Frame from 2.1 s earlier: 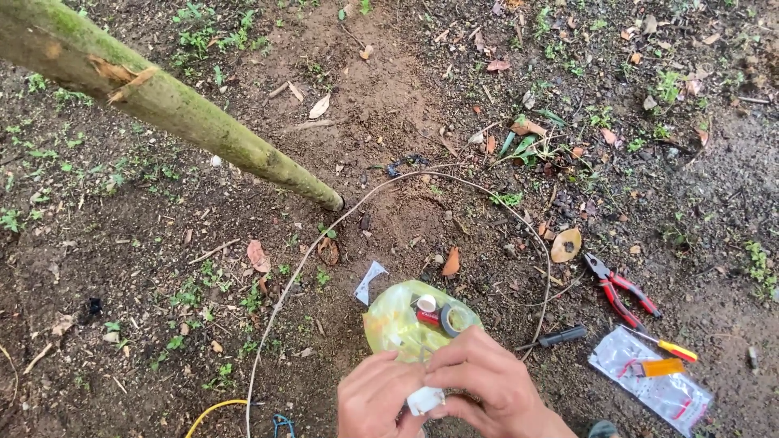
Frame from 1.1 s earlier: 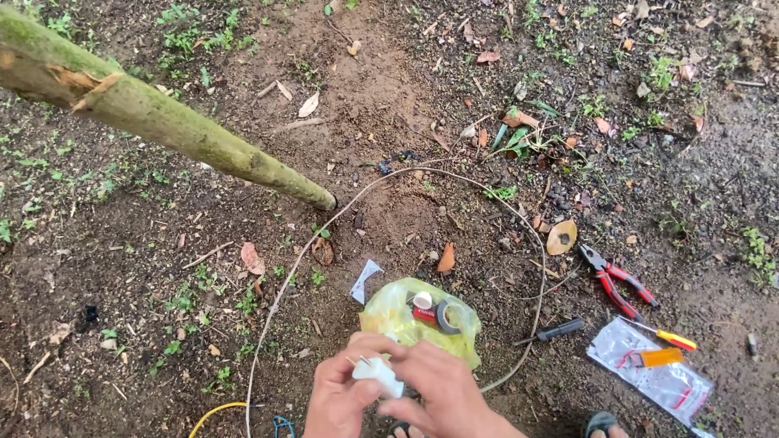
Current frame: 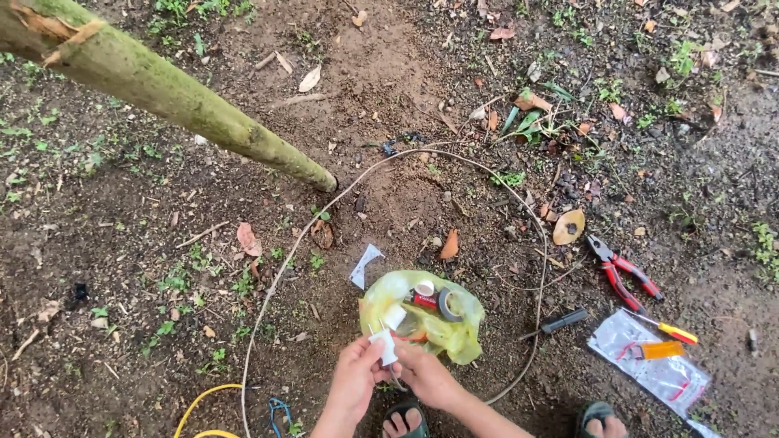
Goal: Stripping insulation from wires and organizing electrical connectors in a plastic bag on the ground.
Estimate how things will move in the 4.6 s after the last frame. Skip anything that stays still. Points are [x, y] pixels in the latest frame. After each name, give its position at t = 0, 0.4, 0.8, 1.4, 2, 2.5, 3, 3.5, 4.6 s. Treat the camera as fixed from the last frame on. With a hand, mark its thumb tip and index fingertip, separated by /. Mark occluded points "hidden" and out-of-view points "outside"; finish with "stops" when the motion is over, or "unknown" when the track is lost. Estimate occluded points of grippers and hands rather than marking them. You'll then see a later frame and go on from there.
white two-pin plug: [385, 347] [389, 336] [399, 345] [405, 350] [405, 345] [403, 342] [404, 343] [389, 339] [403, 340]
left hand: [379, 342]/[390, 338] [388, 331]/[394, 323] [397, 341]/[404, 334] [411, 362]/[414, 344] [410, 357]/[413, 343] [410, 356]/[413, 345] [412, 359]/[414, 347] [393, 346]/[394, 333] [406, 350]/[409, 339]
right hand: [402, 371]/[386, 358] [440, 320]/[434, 315] [437, 330]/[435, 326] [433, 330]/[442, 332] [417, 355]/[420, 349] [415, 349]/[411, 346] [417, 349]/[412, 345] [445, 321]/[441, 313] [433, 327]/[426, 323]

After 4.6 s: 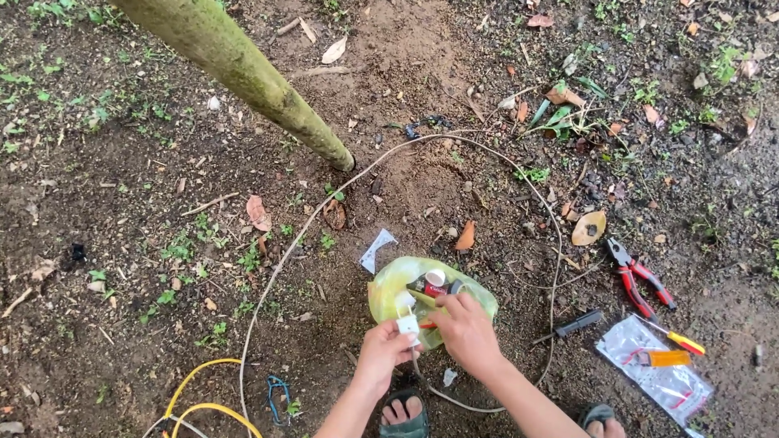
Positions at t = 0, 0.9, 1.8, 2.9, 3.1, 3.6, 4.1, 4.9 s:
white two-pin plug: [408, 326] [396, 330] [394, 331] [417, 334] [416, 333] [418, 340] [416, 344] [409, 350]
left hand: [411, 336]/[413, 325] [399, 337]/[400, 327] [395, 338]/[397, 329] [420, 346]/[422, 334] [420, 345]/[422, 333] [421, 360]/[424, 348] [420, 364]/[424, 351] [413, 365]/[414, 346]
right hand: [438, 315]/[431, 311] [416, 304]/[414, 294] [412, 305]/[412, 297] [431, 325]/[422, 319] [430, 340]/[422, 332] [424, 348]/[425, 347] [424, 352]/[422, 350] [421, 353]/[413, 335]

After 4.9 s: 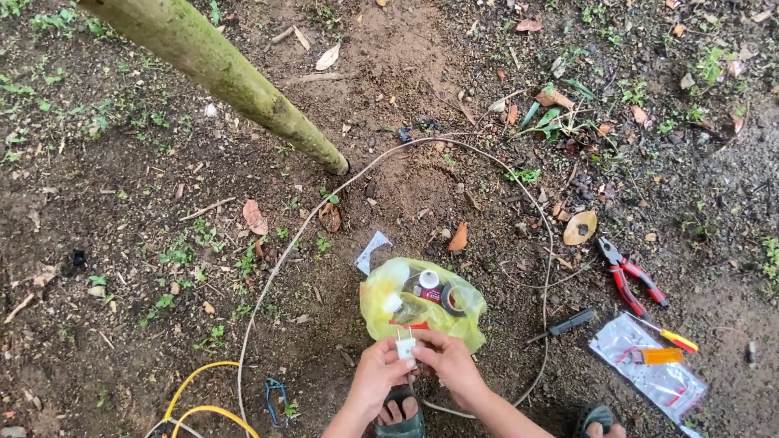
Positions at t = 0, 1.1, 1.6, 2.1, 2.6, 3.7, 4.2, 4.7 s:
white two-pin plug: [405, 349] [390, 337] [387, 345] [389, 352] [414, 374] [424, 379] [411, 364] [411, 359]
left hand: [409, 364]/[410, 346] [386, 336]/[374, 307] [384, 344]/[388, 316] [386, 347]/[377, 314] [412, 372]/[414, 330] [423, 376]/[427, 338] [409, 361]/[407, 318] [409, 354]/[397, 312]
right hand: [416, 352]/[409, 334] [425, 356]/[407, 346] [416, 314]/[407, 296] [413, 370]/[406, 357] [444, 318]/[435, 305] [453, 335]/[449, 314] [426, 356]/[424, 338] [463, 300]/[459, 279]

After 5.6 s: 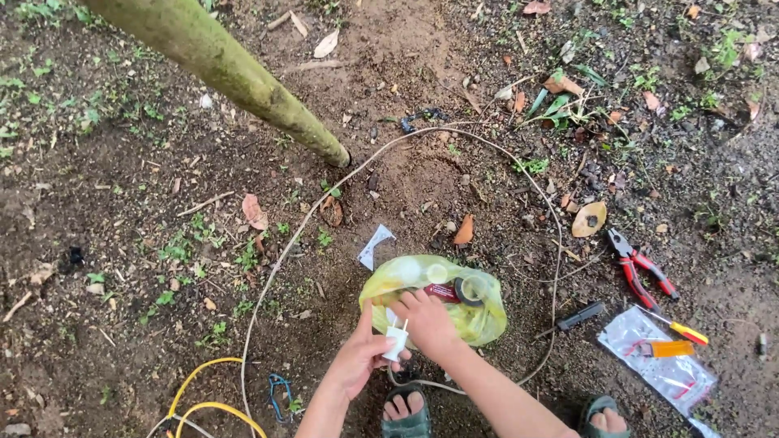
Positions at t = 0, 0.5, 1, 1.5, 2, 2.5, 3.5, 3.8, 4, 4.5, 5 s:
white two-pin plug: [394, 342] [394, 353] [388, 365] [394, 367] [396, 347] [397, 351] [403, 363] [412, 363] [408, 346] [399, 340] [410, 348]
white light bulb: [408, 271] [408, 271] [408, 271] [408, 271] [408, 271] [408, 271] [383, 261] [390, 270] [395, 279] [461, 276] [413, 278]
left hand: [393, 341]/[369, 301] [392, 349]/[365, 303] [387, 362]/[375, 307] [395, 362]/[390, 312] [394, 341]/[380, 297] [394, 346]/[379, 301] [400, 362]/[389, 308] [410, 360]/[399, 309] [407, 341]/[384, 303] [399, 338]/[365, 297] [409, 349]/[371, 299]
right hand: [407, 322]/[389, 297] [423, 329]/[406, 294] [417, 331]/[406, 303] [403, 325]/[397, 298] [429, 284]/[410, 270] [427, 301]/[413, 281] [395, 297]/[378, 260] [400, 288]/[399, 254] [399, 298]/[390, 269] [462, 291]/[475, 261] [417, 294]/[421, 260]

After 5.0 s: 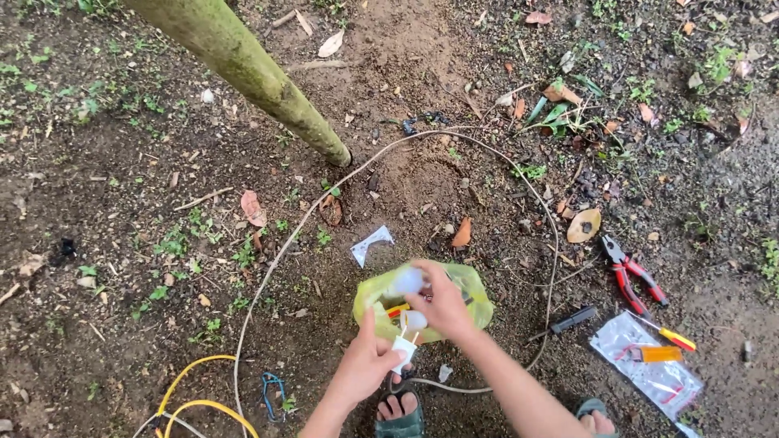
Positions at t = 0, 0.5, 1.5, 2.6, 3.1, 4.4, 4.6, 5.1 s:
white two-pin plug: [402, 353] [404, 358] [411, 363] [411, 364] [412, 365] [413, 370] stops
black electrical tape roll: hidden hidden hidden [464, 282] [506, 257] stops
left hand: [401, 354]/[363, 302] [405, 358]/[368, 302] [409, 365]/[373, 301] [410, 364]/[377, 300] [409, 366]/[379, 303] stops
right hand: [409, 298]/[414, 264] [432, 286]/[430, 271] [439, 299]/[449, 286] [462, 298]/[466, 287] [522, 257]/[510, 243] [482, 283]/[472, 280] [476, 284]/[468, 278] [435, 303]/[425, 305]

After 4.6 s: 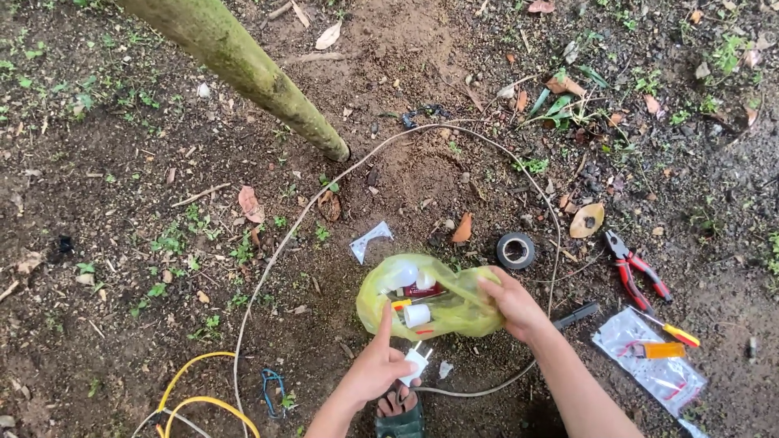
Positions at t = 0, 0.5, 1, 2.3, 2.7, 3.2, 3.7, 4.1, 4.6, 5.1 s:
white two-pin plug: [413, 365] [412, 367] [403, 375] [399, 379] [399, 380] [392, 393] [382, 405] [368, 399] [362, 401] [371, 404]
yellow plastic bag: [430, 298] [431, 299] [431, 299] [433, 307] [433, 306] [429, 315] [430, 321] stops
white lamp socket: [416, 315] [416, 315] [443, 295] [441, 310] [438, 296] [417, 306] [418, 300] [418, 300] [418, 300] hidden
left hand: [412, 364]/[381, 300] [410, 368]/[380, 302] [397, 377]/[384, 315] [393, 383]/[402, 365] [395, 386]/[403, 363] [389, 399]/[400, 393] [378, 412]/[394, 402] [364, 404]/[381, 391] [359, 407]/[375, 392] [364, 411]/[380, 395]
right hand: [478, 280]/[470, 275] [436, 299]/[426, 301] [442, 311]/[441, 276] [441, 325]/[446, 299] [442, 305]/[437, 296] [431, 334]/[418, 314] [449, 342]/[436, 325] [431, 347]/[435, 342] [412, 345]/[420, 347] [446, 291]/[440, 281]

